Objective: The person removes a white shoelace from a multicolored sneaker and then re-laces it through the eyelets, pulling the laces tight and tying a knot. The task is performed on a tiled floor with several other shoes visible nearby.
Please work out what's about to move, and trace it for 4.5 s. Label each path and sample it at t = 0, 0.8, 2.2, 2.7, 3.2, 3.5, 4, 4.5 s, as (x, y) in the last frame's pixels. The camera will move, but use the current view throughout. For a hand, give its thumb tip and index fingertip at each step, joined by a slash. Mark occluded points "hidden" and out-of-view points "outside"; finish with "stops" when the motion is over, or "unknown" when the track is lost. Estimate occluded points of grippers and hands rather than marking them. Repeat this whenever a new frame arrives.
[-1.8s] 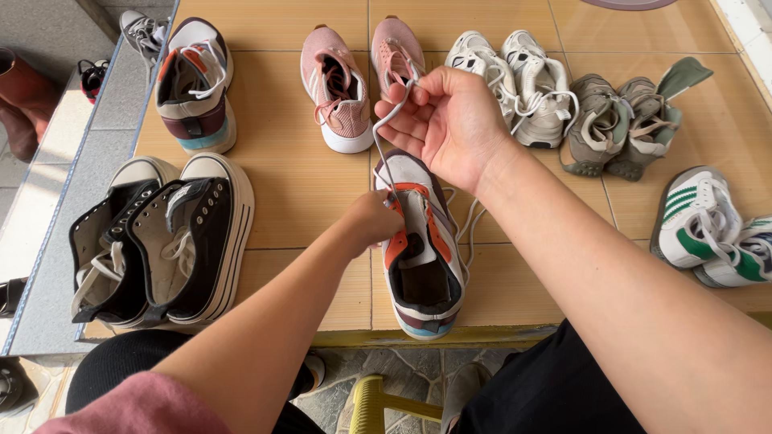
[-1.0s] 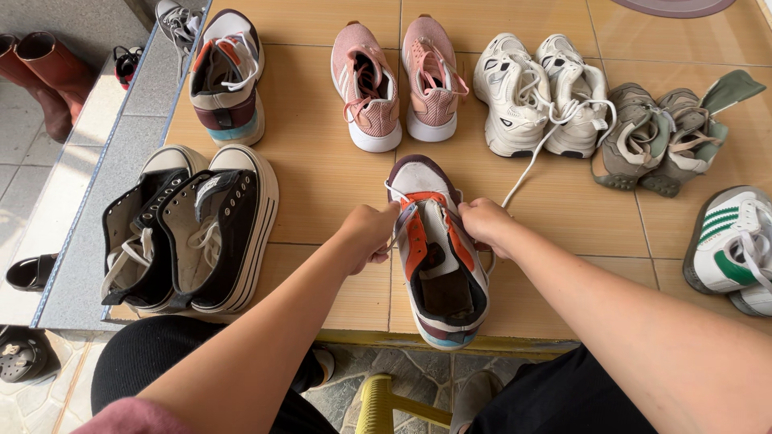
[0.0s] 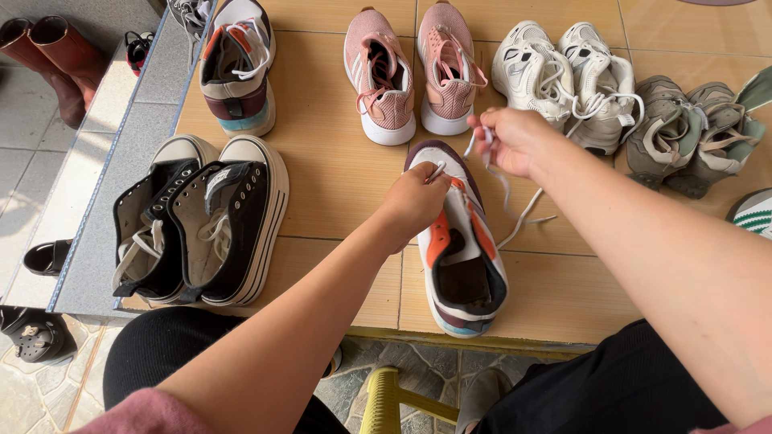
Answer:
multicolored sneaker with orange eyelets: (457, 239) (457, 239) (457, 239) (457, 239) (457, 239) (459, 237) (462, 235) (438, 250)
white shoelace: (480, 151) (463, 131) (465, 137) (464, 152) (435, 202) (460, 177) (468, 169) (465, 179)
left hand: (448, 178)/(445, 177) (516, 209)/(516, 204) outside outside (317, 215)/(300, 207) (443, 189)/(420, 177) (464, 220)/(454, 229) (443, 197)/(432, 190)
right hand: (479, 119)/(478, 114) (480, 38)/(468, 25) unknown

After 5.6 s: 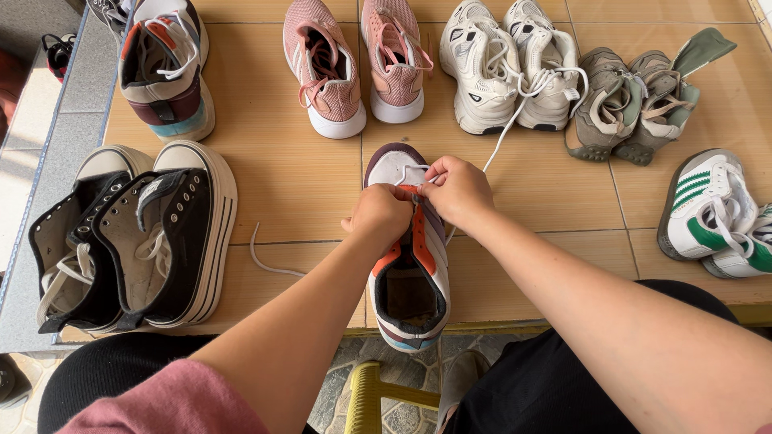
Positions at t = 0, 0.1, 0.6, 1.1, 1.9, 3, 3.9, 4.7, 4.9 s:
multicolored sneaker with orange eyelets: (408, 247) (407, 246) (409, 243) (410, 245) (413, 245) (411, 245) (422, 235) (422, 211) (419, 212)
white shoelace: (414, 172) (414, 170) (414, 169) (414, 173) (418, 171) (423, 186) (432, 178) (441, 194) (423, 158)
left hand: (407, 210)/(413, 206) (409, 204)/(411, 201) (401, 205)/(409, 196) (406, 213)/(418, 205) (415, 202)/(403, 205) (408, 199)/(397, 204) (407, 197)/(403, 190) (407, 391)/(396, 398) (380, 384)/(365, 376)
right hand: (422, 188)/(430, 183) (422, 190)/(430, 188) (414, 207)/(423, 209) (432, 204)/(430, 201) (422, 202)/(425, 203) (418, 202)/(434, 182) (435, 185)/(447, 171) (447, 163)/(457, 154) (441, 166)/(450, 163)

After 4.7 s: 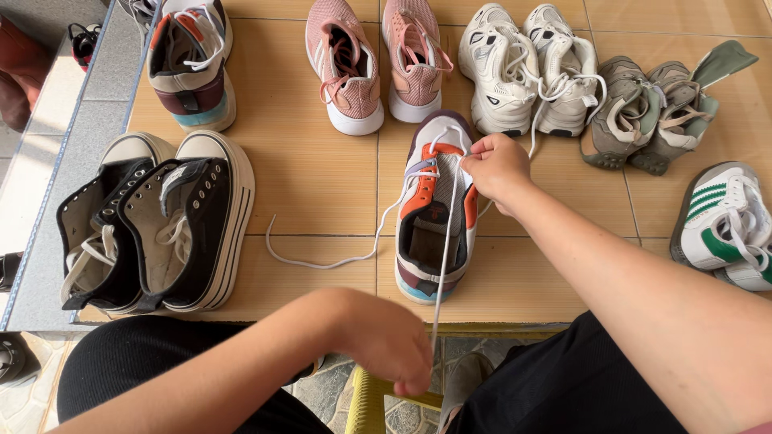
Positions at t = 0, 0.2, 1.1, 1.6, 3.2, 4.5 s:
multicolored sneaker with orange eyelets: (435, 207) (432, 208) (443, 210) (446, 215) (420, 294) (430, 218)
white shoelace: (454, 193) (437, 157) (437, 157) (437, 157) (402, 110) (422, 167)
left hand: (414, 382)/(402, 390) (387, 375)/(372, 367) (417, 198)/(400, 188) (419, 210)/(402, 196) outside (397, 244)/(383, 191)
right hand: (461, 163)/(471, 154) (455, 165)/(464, 163) (442, 184)/(461, 179) (438, 188)/(458, 188) outside (437, 153)/(435, 155)

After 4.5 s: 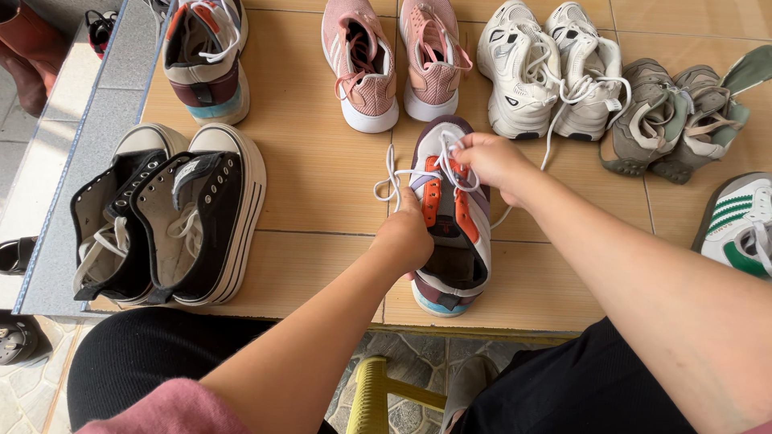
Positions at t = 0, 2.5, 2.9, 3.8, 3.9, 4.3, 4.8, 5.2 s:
multicolored sneaker with orange eyelets: (450, 217) (417, 290) (417, 290) (439, 221) (442, 225) (445, 245) (446, 253) (446, 253)
white shoelace: (437, 166) (408, 76) (437, 160) (438, 170) (444, 178) (433, 199) (448, 246) (447, 211)
left hand: (412, 243)/(399, 189) outside outside (427, 189)/(419, 191) (428, 192)/(422, 197) (425, 210)/(422, 213) (468, 197)/(449, 207) (417, 203)/(417, 209)

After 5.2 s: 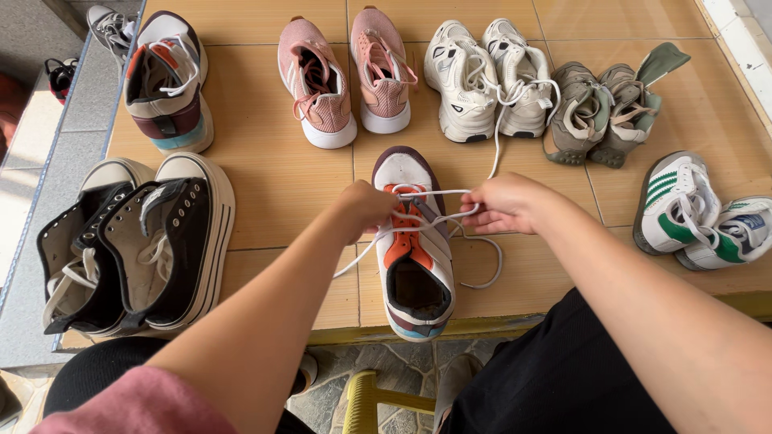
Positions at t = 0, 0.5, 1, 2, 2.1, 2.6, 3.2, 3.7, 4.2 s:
multicolored sneaker with orange eyelets: (413, 242) (413, 242) (413, 242) (419, 230) (421, 229) (422, 233) (428, 216) (423, 220) (427, 224)
white shoelace: (422, 210) (404, 192) (430, 186) (423, 183) (424, 180) (434, 184) (412, 196) (427, 171) (419, 176)
left hand: (392, 203)/(393, 209) (223, 146)/(219, 147) (395, 186)/(388, 187) (421, 205)/(420, 194) (420, 203)/(421, 191) (414, 204)/(403, 192) (291, 337)/(293, 318) (423, 199)/(408, 186) (428, 238)/(421, 240)
right hand: (471, 194)/(463, 203) (623, 128)/(622, 127) (595, 66)/(580, 71) (438, 190)/(447, 177) (435, 190)/(445, 177) (422, 198)/(438, 210) (448, 177)/(467, 159) (439, 182)/(458, 161) (443, 182)/(461, 162)

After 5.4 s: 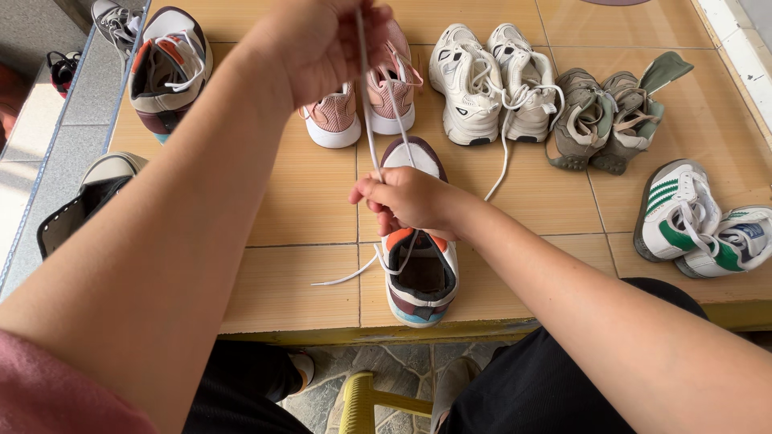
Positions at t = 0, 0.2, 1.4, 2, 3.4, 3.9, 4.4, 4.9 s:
white shoelace: (388, 121) (377, 135) (396, 164) (393, 159) (380, 169) (374, 179) (446, 185) (408, 194)
left hand: outside/(371, 11) (337, 51)/(347, 51) (393, 166)/(386, 167) (398, 174)/(391, 173) (406, 199)/(388, 188) (404, 221)/(390, 201) (388, 209)/(377, 206) (404, 207)/(380, 196)
right hand: (363, 185)/(355, 200) (403, 169)/(398, 178) (423, 190)/(420, 183) (419, 201)/(407, 187) (415, 196)/(416, 189) (409, 196)/(411, 205) (599, 106)/(591, 115) (424, 208)/(427, 202)

